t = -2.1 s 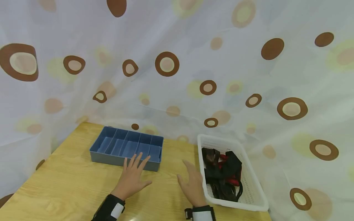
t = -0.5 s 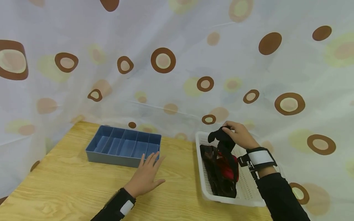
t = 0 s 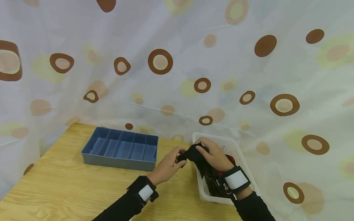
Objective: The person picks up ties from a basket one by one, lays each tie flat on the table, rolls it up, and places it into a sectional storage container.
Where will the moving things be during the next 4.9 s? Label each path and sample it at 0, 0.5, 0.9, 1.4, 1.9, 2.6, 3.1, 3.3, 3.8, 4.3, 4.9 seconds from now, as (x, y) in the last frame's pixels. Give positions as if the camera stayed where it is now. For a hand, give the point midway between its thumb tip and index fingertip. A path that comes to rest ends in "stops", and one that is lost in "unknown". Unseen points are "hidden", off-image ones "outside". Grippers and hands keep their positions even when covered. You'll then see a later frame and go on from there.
black necktie: (199, 158) (174, 159) (162, 158) (145, 180) (128, 185) (141, 173) (123, 179) (126, 188) (122, 188) (125, 188) (122, 188)
left hand: (190, 153) (162, 154) (140, 153) (119, 147) (143, 160) (144, 170) (99, 176) (95, 182) (160, 188) (178, 196) (174, 190)
right hand: (196, 147) (191, 160) (203, 164) (221, 168) (158, 171) (168, 162) (181, 174) (183, 179) (186, 178) (183, 176) (179, 179)

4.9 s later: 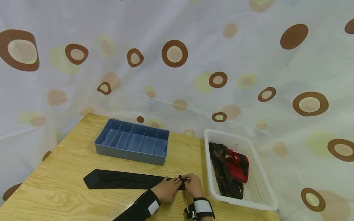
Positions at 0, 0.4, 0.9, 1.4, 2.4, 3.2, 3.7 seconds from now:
black necktie: (133, 181) (135, 182) (137, 184) (136, 184) (137, 183) (143, 182) (150, 175)
left hand: (184, 187) (183, 190) (181, 186) (179, 186) (178, 181) (174, 186) (169, 182)

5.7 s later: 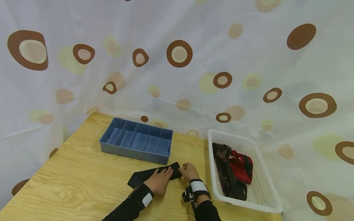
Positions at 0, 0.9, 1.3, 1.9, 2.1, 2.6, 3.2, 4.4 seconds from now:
black necktie: (153, 174) (156, 174) (163, 177) (164, 183) (162, 184) (161, 185) (160, 188) (155, 138)
left hand: (175, 178) (172, 188) (167, 171) (169, 175) (169, 168) (165, 177) (161, 184) (155, 150)

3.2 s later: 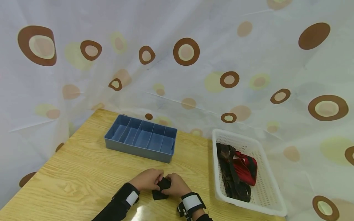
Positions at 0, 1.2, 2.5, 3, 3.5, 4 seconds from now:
black necktie: (163, 186) (160, 137) (155, 146) stops
red necktie: (246, 169) (246, 169) (246, 169) (245, 156) (245, 141) (245, 122)
left hand: (165, 183) (159, 148) (155, 156) (169, 168) (179, 181) (186, 170)
right hand: (167, 183) (166, 135) (164, 133) unknown

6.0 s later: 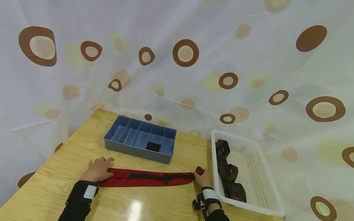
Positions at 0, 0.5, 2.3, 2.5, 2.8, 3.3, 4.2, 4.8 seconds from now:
red necktie: (149, 178) (143, 177) (150, 178) (150, 178) (151, 177) (148, 175) (145, 175) (139, 174)
right hand: (200, 168) (195, 166) (203, 168) (204, 169) (205, 176) (194, 173) (192, 171) (187, 170)

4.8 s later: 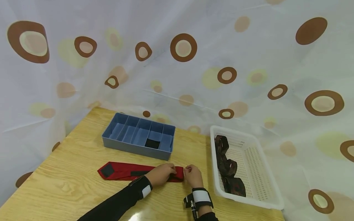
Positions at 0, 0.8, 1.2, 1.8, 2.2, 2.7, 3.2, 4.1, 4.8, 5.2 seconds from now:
red necktie: (138, 172) (134, 175) (135, 175) (152, 183) (151, 181) (148, 183) (148, 181) (143, 188) (145, 181) (144, 187)
left hand: (179, 171) (177, 169) (173, 172) (173, 163) (166, 168) (161, 169) (161, 168) (154, 173) (152, 177) (148, 184)
right hand: (186, 167) (175, 169) (180, 168) (172, 166) (170, 166) (167, 170) (163, 168) (154, 176) (154, 176) (151, 180)

